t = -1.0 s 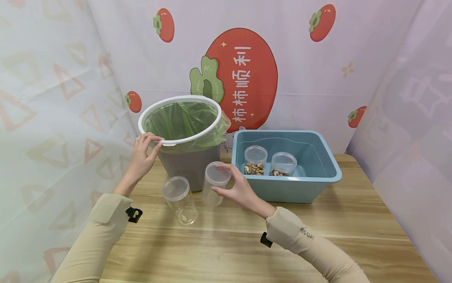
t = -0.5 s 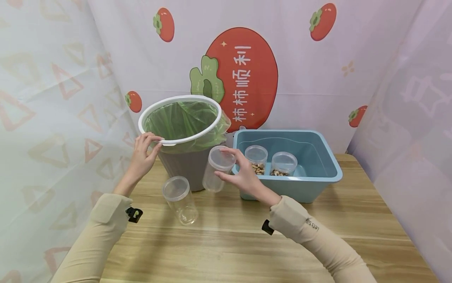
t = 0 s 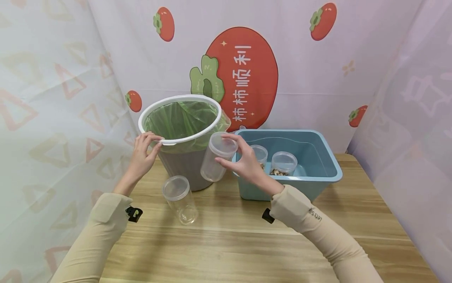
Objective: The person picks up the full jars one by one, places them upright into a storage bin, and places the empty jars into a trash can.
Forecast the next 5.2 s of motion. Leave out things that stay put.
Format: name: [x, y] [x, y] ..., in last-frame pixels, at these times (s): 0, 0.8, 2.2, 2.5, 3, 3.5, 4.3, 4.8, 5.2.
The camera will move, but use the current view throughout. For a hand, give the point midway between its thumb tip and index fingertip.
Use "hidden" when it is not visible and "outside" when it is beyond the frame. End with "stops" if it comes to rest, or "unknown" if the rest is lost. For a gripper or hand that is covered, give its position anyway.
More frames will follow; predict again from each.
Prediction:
empty frosted plastic jar with lid: [218, 156] [216, 127] [199, 106] [199, 110] hidden hidden hidden hidden hidden
right hand: [220, 148] [219, 113] [199, 91] [198, 96] [197, 105] [200, 113] [202, 136] [197, 158] [192, 171]

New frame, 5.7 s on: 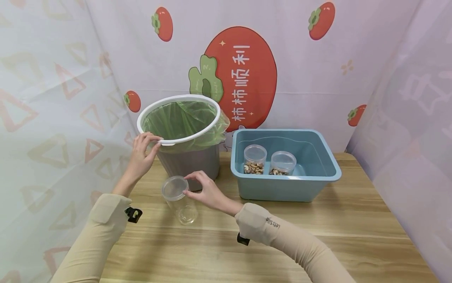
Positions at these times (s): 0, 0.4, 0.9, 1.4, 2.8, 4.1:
empty clear plastic jar with lid: [180, 200] [180, 200] [180, 200] [180, 200] [192, 193] [210, 168]
right hand: [184, 187] [181, 191] [178, 193] [177, 194] [190, 187] [214, 159]

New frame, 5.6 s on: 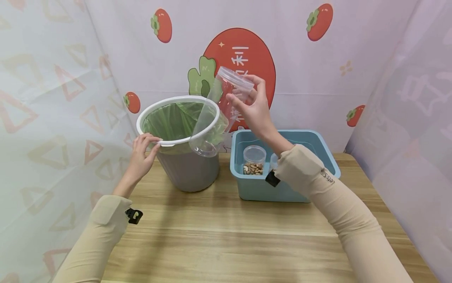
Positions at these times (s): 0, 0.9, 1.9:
empty clear plastic jar with lid: [220, 112] [203, 98] [175, 137]
right hand: [236, 85] [215, 77] [211, 105]

